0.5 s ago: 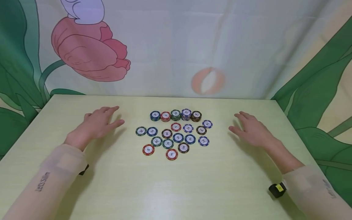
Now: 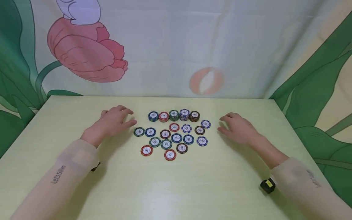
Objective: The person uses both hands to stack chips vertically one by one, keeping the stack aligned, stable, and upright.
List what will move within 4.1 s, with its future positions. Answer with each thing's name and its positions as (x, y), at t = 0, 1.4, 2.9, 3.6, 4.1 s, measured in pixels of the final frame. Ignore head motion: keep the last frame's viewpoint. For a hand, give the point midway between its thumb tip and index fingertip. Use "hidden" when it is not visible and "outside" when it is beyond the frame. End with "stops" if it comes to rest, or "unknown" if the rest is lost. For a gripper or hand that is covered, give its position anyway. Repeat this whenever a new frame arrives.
purple poker chip: (206, 124) (205, 124) (208, 119) (194, 115) (188, 115)
left hand: (136, 117) (171, 113) (179, 115) stops
right hand: (211, 123) (199, 122) (202, 120) (190, 116) (185, 117)

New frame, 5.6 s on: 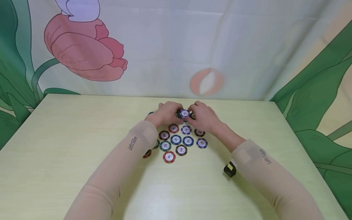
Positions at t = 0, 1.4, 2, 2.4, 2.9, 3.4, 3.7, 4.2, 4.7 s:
purple poker chip: (202, 143) (202, 143) (202, 142) (201, 140) (205, 136) (205, 136) (205, 136) (206, 136) (200, 122)
right hand: (183, 115) (191, 127) (199, 135) (198, 134) (199, 131) (198, 135) (199, 134) (200, 134) (194, 122)

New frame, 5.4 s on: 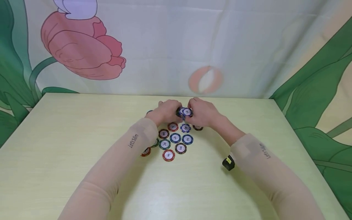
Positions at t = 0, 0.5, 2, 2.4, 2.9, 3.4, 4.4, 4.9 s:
dark brown poker chip: (198, 127) (198, 127) (198, 127) (198, 127) (198, 126) (198, 126) (198, 115) (195, 114)
left hand: (178, 115) (178, 115) (178, 115) (181, 114) (184, 115) stops
right hand: (184, 114) (181, 113) (192, 115) (194, 121) (193, 125) (193, 126) (194, 117) (190, 116)

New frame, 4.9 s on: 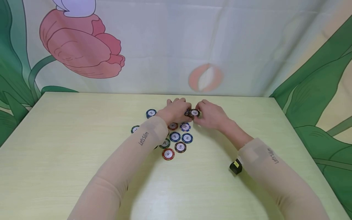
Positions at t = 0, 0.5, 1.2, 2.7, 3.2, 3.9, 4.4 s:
left hand: (185, 115) (186, 115) (186, 114) (161, 113) (152, 114) stops
right hand: (190, 114) (189, 114) (190, 113) (188, 131) (183, 134) (185, 136) (186, 136)

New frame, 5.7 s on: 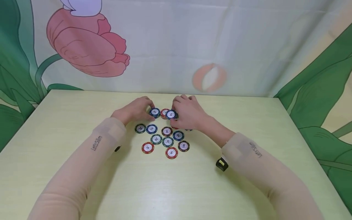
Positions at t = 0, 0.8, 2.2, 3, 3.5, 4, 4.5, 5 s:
blue poker chip: (172, 114) (159, 113) (155, 112) stops
right hand: (170, 115) (160, 115) (156, 112) (157, 112) (164, 116) (178, 133) (176, 134) (176, 136)

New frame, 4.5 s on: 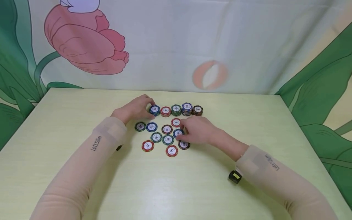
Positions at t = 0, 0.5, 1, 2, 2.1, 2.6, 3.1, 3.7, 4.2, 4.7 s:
blue poker chip: (178, 134) (179, 134) (179, 132) (167, 117) (165, 116) (158, 111) (156, 110) stops
right hand: (176, 133) (176, 134) (177, 131) (166, 118) (165, 116) (158, 113) (156, 112) stops

